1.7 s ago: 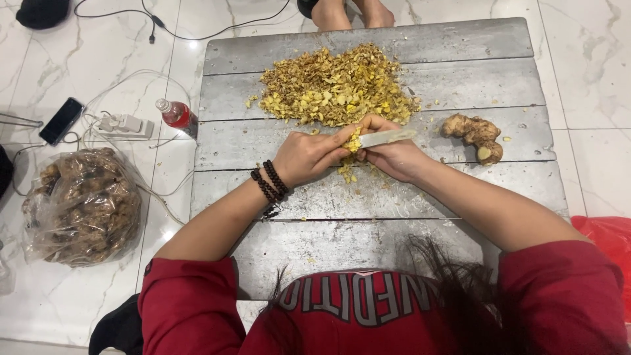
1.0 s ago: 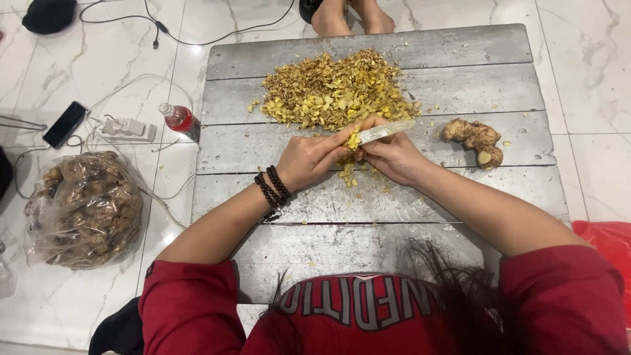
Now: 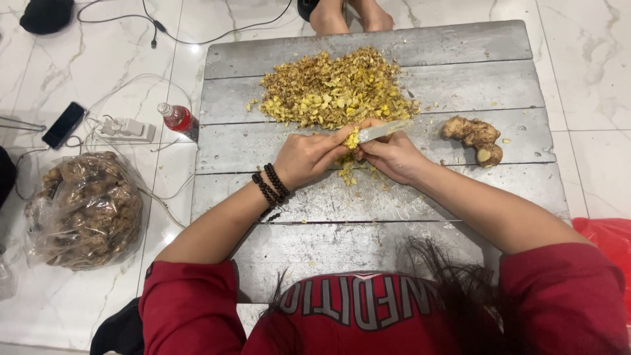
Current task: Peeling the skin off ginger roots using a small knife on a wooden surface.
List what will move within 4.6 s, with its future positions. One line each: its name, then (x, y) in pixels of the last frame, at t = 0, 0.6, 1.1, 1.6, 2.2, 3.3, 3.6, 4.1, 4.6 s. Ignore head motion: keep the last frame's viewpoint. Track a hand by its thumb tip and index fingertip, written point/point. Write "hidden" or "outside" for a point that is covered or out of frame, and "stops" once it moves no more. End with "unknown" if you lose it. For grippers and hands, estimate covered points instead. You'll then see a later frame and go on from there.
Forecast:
small knife: (374, 132) (374, 145) stops
right hand: (359, 142)/(358, 137) (359, 140)/(355, 136) (359, 143)/(353, 139) (359, 143)/(350, 133) (359, 140)/(350, 137) (359, 146)/(347, 133) stops

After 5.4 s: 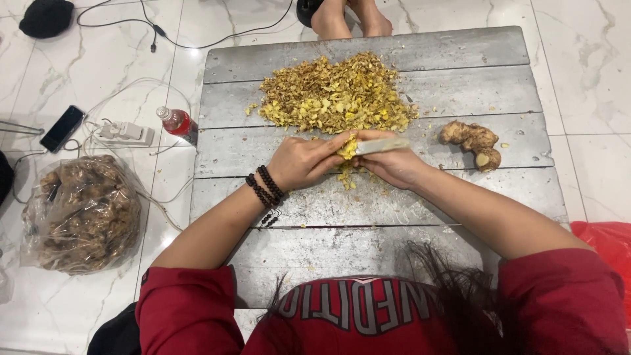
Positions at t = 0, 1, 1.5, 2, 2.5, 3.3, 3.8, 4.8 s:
right hand: (357, 150)/(346, 135) (356, 153)/(345, 136) (357, 153)/(351, 132) (355, 148)/(345, 135) (356, 151)/(351, 131) (354, 154)/(345, 132) (353, 153)/(345, 136) (352, 151)/(352, 147)

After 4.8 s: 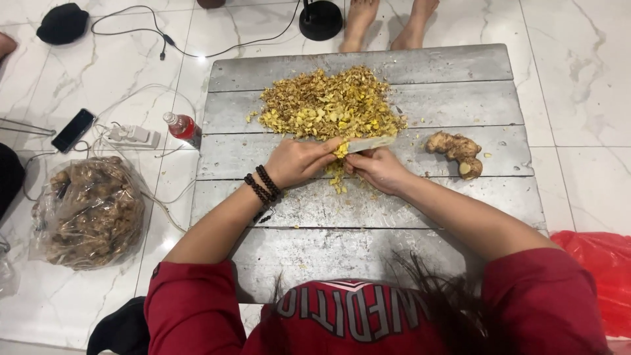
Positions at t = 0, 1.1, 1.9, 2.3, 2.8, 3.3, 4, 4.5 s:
small knife: (362, 145) (361, 149) (366, 154) (364, 150) (365, 149) (363, 144) (366, 152) (368, 157)
right hand: (350, 158)/(350, 154) (347, 158)/(342, 146) (348, 156)/(345, 139) (348, 160)/(344, 139) (351, 155)/(342, 149) (349, 152)/(344, 162) (350, 159)/(339, 152) (346, 153)/(340, 151)

